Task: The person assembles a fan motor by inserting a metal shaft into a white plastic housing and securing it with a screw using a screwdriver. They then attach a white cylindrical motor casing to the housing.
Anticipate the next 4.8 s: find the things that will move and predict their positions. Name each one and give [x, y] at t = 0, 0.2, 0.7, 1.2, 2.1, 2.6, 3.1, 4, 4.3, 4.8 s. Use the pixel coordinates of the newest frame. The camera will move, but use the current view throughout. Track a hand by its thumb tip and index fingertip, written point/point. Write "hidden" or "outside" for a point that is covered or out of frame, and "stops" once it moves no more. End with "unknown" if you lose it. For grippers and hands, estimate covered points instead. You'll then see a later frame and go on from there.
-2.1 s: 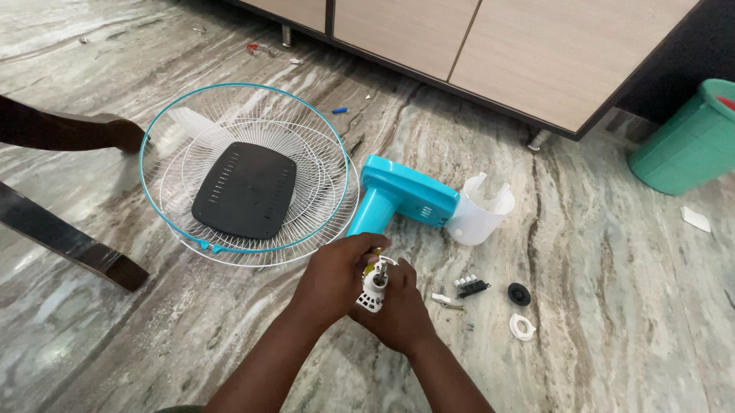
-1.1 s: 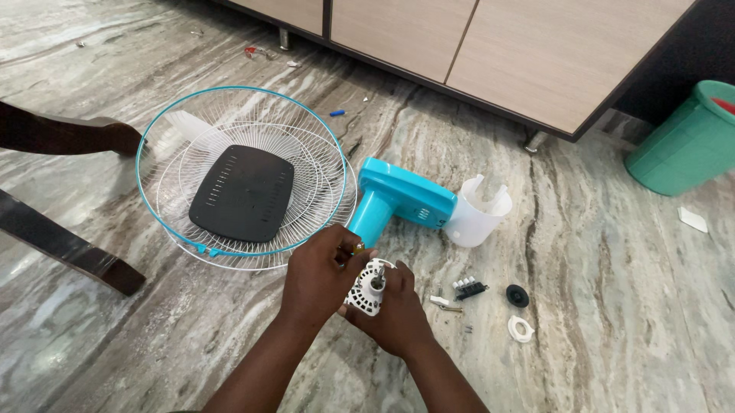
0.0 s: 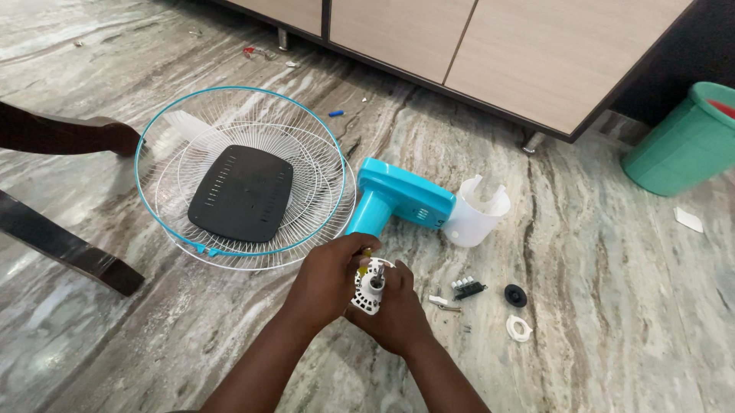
left hand: [363, 262]/[374, 244] [371, 251]/[355, 240] [374, 255]/[354, 250] [367, 261]/[378, 244] [375, 255]/[358, 250] [374, 253]/[351, 250] [378, 257]/[357, 252] [374, 252]/[358, 246] stops

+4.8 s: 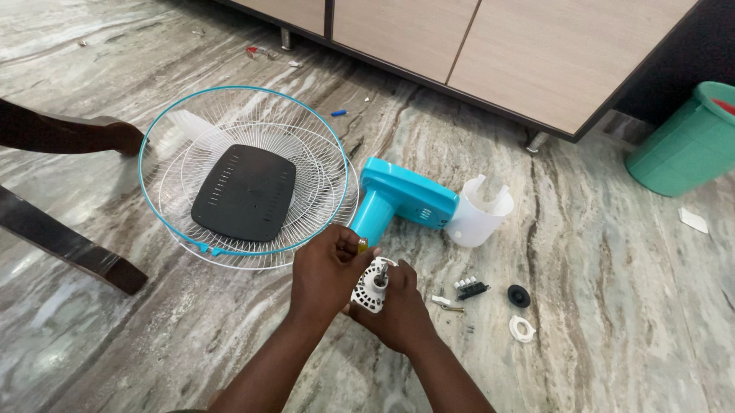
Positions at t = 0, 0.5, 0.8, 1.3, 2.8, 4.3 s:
yellow screwdriver: [363, 249] [367, 259] [363, 255] [362, 248] [378, 273] [386, 269]
left hand: [376, 252]/[358, 248] [365, 254]/[371, 240] [372, 252]/[360, 242] [375, 252]/[358, 248] [382, 272]/[373, 258] [388, 270]/[400, 245]
right hand: [349, 312]/[391, 262] [349, 312]/[386, 263] [347, 312]/[388, 262] [349, 313]/[390, 263] [361, 313]/[384, 266] [364, 317]/[385, 275]

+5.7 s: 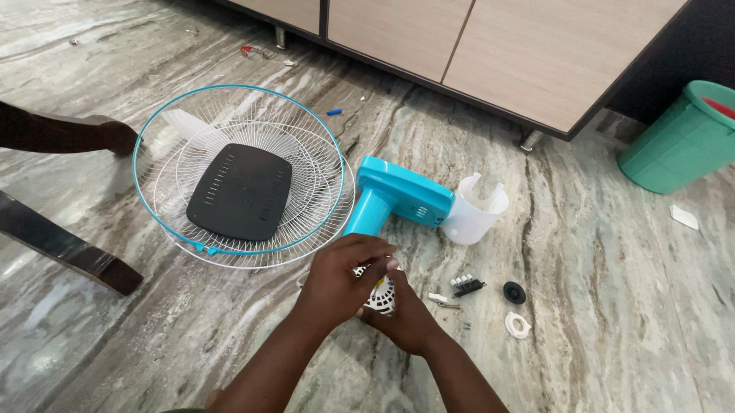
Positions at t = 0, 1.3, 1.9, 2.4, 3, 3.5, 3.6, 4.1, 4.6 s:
yellow screwdriver: [380, 276] [383, 267] [380, 272] [383, 277] [384, 272] [384, 276] [385, 275] [392, 268] [391, 282]

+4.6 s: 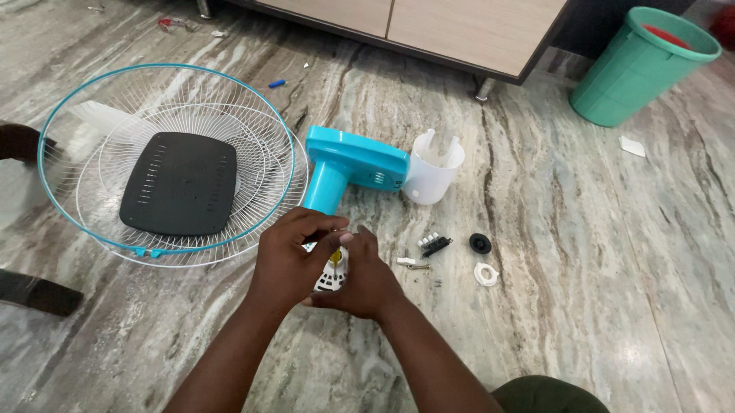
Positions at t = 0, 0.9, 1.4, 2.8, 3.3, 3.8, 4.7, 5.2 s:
yellow screwdriver: [336, 254] [373, 252] [378, 253] [382, 253] [384, 250] [380, 259] [387, 258] [388, 255]
fan motor with white perforated housing: [331, 268] [367, 260] [369, 265] [371, 265] [371, 264] [373, 267] stops
left hand: [344, 237]/[343, 223] [371, 243]/[367, 224] [376, 240]/[382, 225] [387, 247]/[388, 228] [391, 257]/[394, 235] [372, 250]/[391, 233] [385, 251]/[397, 236] [395, 252]/[401, 235]
right hand: [314, 299]/[345, 228] [360, 294]/[379, 237] [356, 295]/[376, 238] [356, 295]/[370, 238] [355, 296]/[374, 230] [356, 296]/[378, 232] [355, 295]/[370, 233] [355, 294]/[366, 243]

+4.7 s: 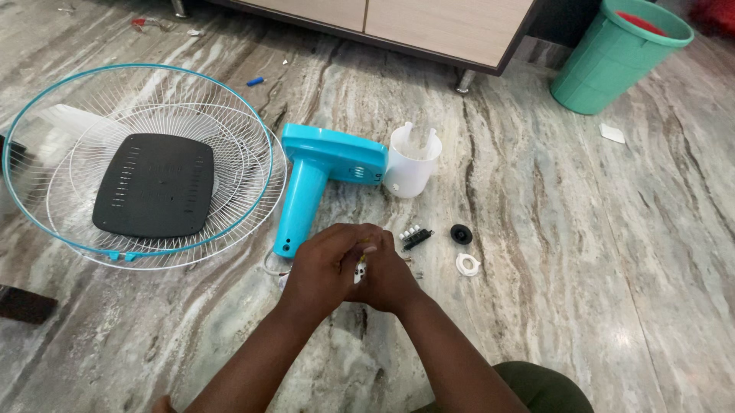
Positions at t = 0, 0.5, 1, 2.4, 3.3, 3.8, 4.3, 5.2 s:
yellow screwdriver: [364, 255] [365, 252] [363, 250] [360, 245] [361, 248] [323, 228] [324, 227] [343, 222]
fan motor with white perforated housing: [359, 267] [360, 267] [359, 267] [356, 264] [357, 266] [346, 254] [347, 255] [352, 256]
left hand: [362, 249]/[373, 233] [372, 249]/[378, 231] [365, 250]/[371, 226] [366, 242]/[371, 221] [368, 249]/[375, 231] [315, 215]/[301, 214] [306, 208]/[305, 212] [339, 232]/[333, 222]

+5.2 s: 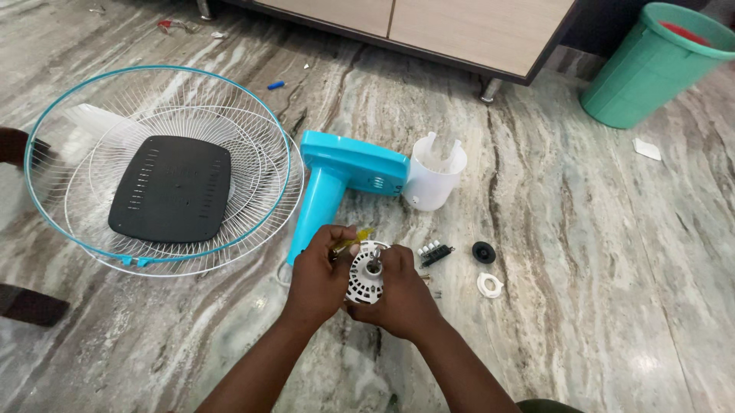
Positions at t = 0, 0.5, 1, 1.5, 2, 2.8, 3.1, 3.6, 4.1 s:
yellow screwdriver: [359, 237] [367, 247] [369, 257] [420, 231] [397, 227] [382, 244] [377, 250] [372, 242] [379, 243]
left hand: [354, 249]/[349, 237] [365, 254]/[361, 233] [367, 300]/[344, 237] [370, 306]/[347, 245] [368, 311]/[344, 243] [366, 323]/[344, 244] [364, 332]/[344, 238] stops
right hand: [349, 312]/[380, 252] [346, 314]/[392, 223] [352, 319]/[384, 236] [419, 241]/[424, 232] [385, 245]/[385, 238] [376, 255]/[374, 247] [379, 259]/[372, 252] [368, 257]/[374, 210] [372, 257]/[368, 246]

